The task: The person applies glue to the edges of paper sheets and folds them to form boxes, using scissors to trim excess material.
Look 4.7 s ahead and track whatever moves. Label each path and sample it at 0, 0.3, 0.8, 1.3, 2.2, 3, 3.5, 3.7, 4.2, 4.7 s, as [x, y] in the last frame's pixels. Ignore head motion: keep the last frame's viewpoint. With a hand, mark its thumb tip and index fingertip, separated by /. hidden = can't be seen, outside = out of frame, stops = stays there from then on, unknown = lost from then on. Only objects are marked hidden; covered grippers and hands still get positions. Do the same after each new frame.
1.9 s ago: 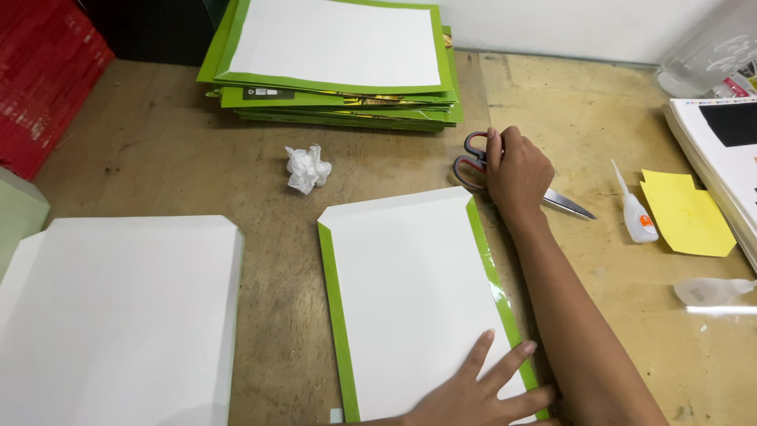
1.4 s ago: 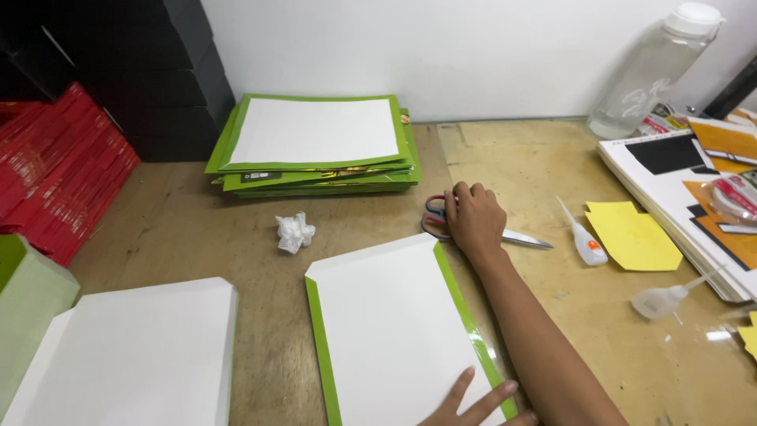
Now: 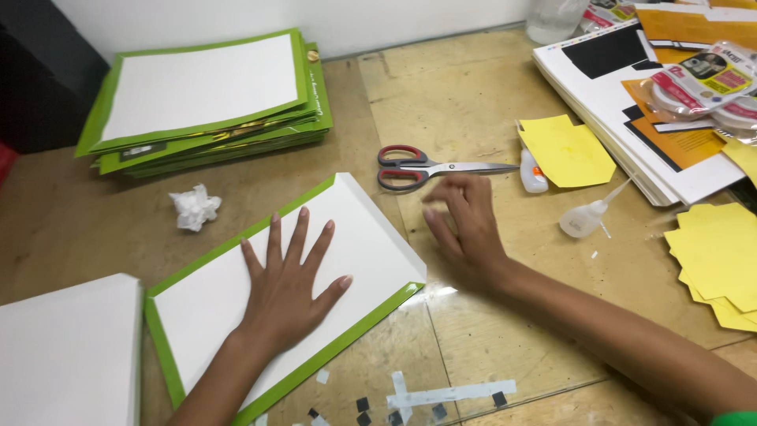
white cardboard sheet with green folded edges: [284, 296] [286, 292] [275, 301] [276, 288] [281, 311] [274, 309] [267, 297] [269, 296] [271, 285] [276, 284]
translucent glue bottle with long nozzle: [584, 219] [584, 219] [586, 216] [519, 276] outside [499, 397] [582, 326] [573, 302] [551, 242] [492, 234]
left hand: [348, 279]/[330, 223] [372, 295]/[365, 231] [415, 350]/[427, 296] [378, 295]/[373, 244] [399, 311]/[376, 257] [394, 314]/[378, 257] [381, 314]/[370, 258] [379, 315]/[369, 258] [387, 359]/[390, 309] [372, 411]/[369, 370]
right hand: [432, 208]/[430, 200] [599, 250]/[643, 237] [565, 219]/[564, 211] [509, 281]/[512, 269] outside [517, 405]/[501, 390] [600, 313]/[595, 315] unknown

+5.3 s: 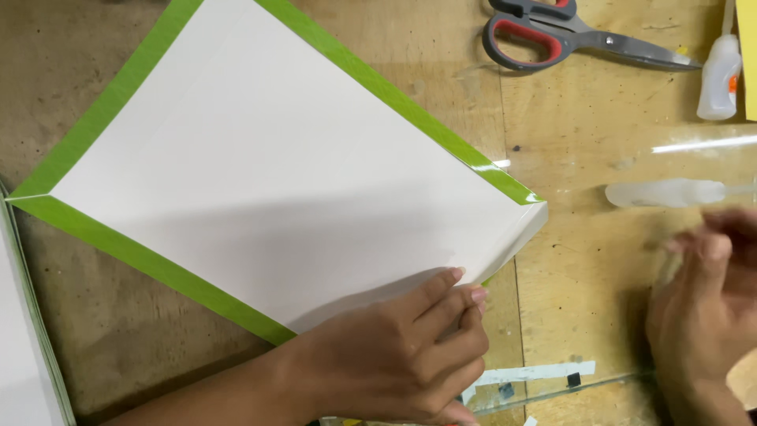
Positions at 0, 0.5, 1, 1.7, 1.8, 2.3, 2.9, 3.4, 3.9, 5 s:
white cardboard sheet with green folded edges: [290, 195] [279, 201] [287, 199] [296, 188] [297, 188] [335, 204] [326, 221] [300, 250] [298, 247] [302, 235]
left hand: outside/[464, 341] [462, 403]/[461, 339] [318, 158]/[446, 184] [256, 107]/[394, 122] [240, 102]/[376, 113] outside [199, 67]/[298, 73] [484, 407]/[521, 397] [492, 397]/[517, 389] [467, 333]/[485, 330]
right hand: [705, 251]/[727, 226] [437, 220]/[413, 177] [451, 226]/[439, 166] [464, 222]/[452, 177] [465, 220]/[451, 176] [483, 216]/[454, 189] [482, 253]/[481, 205] [506, 417]/[502, 357] outside/[504, 377] [572, 345]/[539, 325]

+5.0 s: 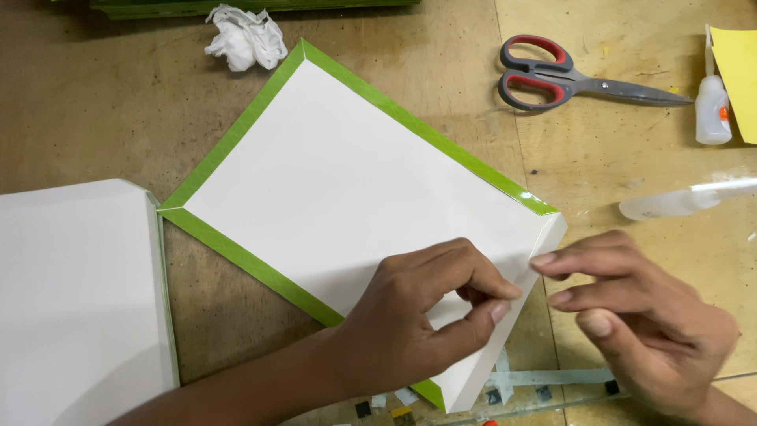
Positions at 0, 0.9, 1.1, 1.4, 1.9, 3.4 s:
white cardboard sheet with green folded edges: [367, 225] [447, 234] [445, 225] [435, 222] [429, 215] [433, 227]
left hand: [495, 299]/[509, 293] [508, 238]/[504, 240] [510, 346]/[488, 265] [483, 388]/[480, 314] [469, 376]/[470, 344] outside/[487, 388]
right hand: [587, 315]/[559, 305] [554, 373]/[532, 357] outside/[541, 410] outside/[508, 398] outside/[496, 371] [592, 346]/[570, 318]

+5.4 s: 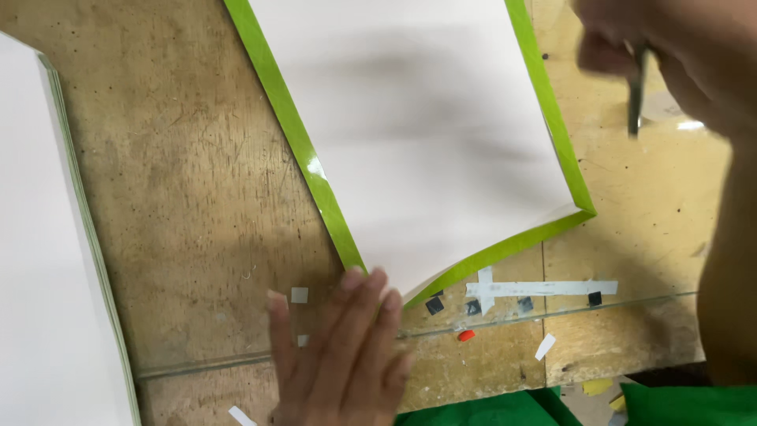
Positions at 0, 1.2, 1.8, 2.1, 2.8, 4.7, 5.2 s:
white cardboard sheet with green folded edges: [414, 101] [378, 88] [384, 104] [395, 102] [405, 222] hidden [410, 182]
scissors with gray and red handles: [639, 71] [648, 238] [684, 233] [696, 274] [756, 310] [626, 352] [633, 368]
left hand: [430, 367]/[404, 303] [509, 337]/[506, 273] [487, 341]/[505, 276] [509, 334]/[519, 278] [653, 366]/[629, 292] unknown
right hand: [610, 60]/[668, 65] [596, 242]/[651, 163] [638, 214]/[702, 152] [653, 251]/[714, 243] [694, 283]/[731, 237] [498, 345]/[566, 256] [525, 373]/[586, 279]

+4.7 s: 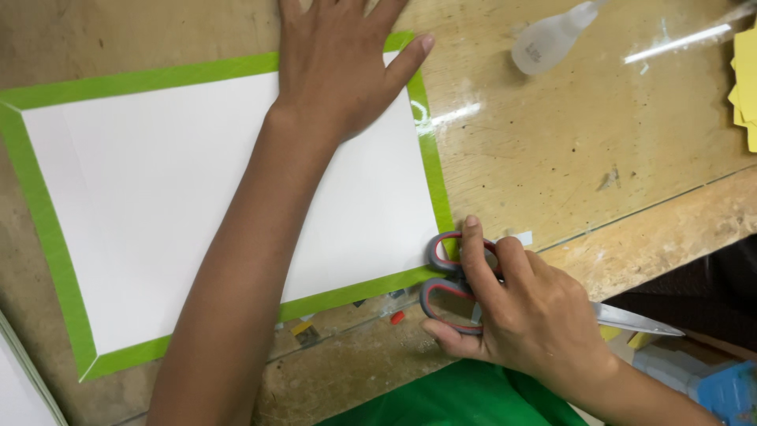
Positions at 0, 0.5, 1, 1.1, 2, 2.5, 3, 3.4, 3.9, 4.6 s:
white cardboard sheet with green folded edges: hidden [285, 192] [338, 152] [382, 149] [249, 180] [233, 185] [237, 184] [245, 187] [246, 194] [215, 160]
scissors with gray and red handles: [532, 302] [537, 316] [525, 257] [503, 207] [559, 314] [524, 247] [526, 285] [532, 312] [541, 324] [520, 222]
right hand: [424, 322]/[465, 224] [433, 345]/[481, 242] [476, 232]/[479, 206] [450, 202]/[460, 159] [484, 360]/[497, 250] [418, 285]/[453, 180] [444, 284]/[463, 215] [454, 313]/[475, 242] [469, 323]/[479, 251] [480, 213]/[481, 174]

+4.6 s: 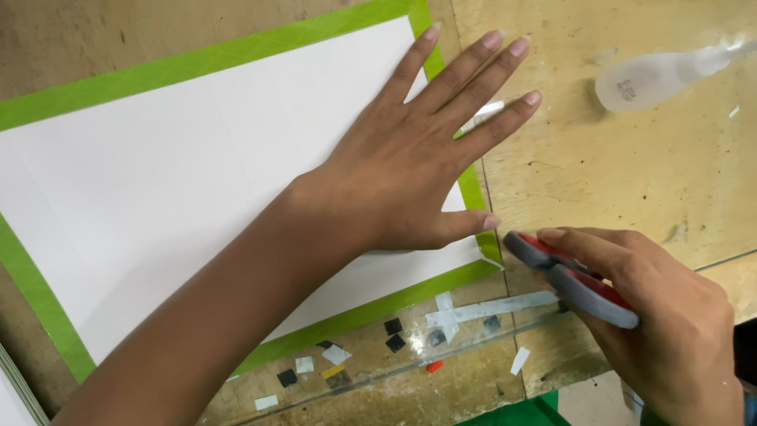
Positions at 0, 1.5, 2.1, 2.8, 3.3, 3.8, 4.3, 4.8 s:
white cardboard sheet with green folded edges: [248, 189] [249, 198] [243, 204] [236, 205] [260, 206] [269, 205] hidden hidden
scissors with gray and red handles: [597, 302] [568, 359] [554, 154] outside outside outside outside outside
left hand: [497, 226]/[542, 96] [496, 224]/[536, 97] outside outside outside outside unknown
right hand: [546, 280]/[554, 238] [521, 349]/[545, 338] [472, 165]/[564, 60] outside outside outside outside outside

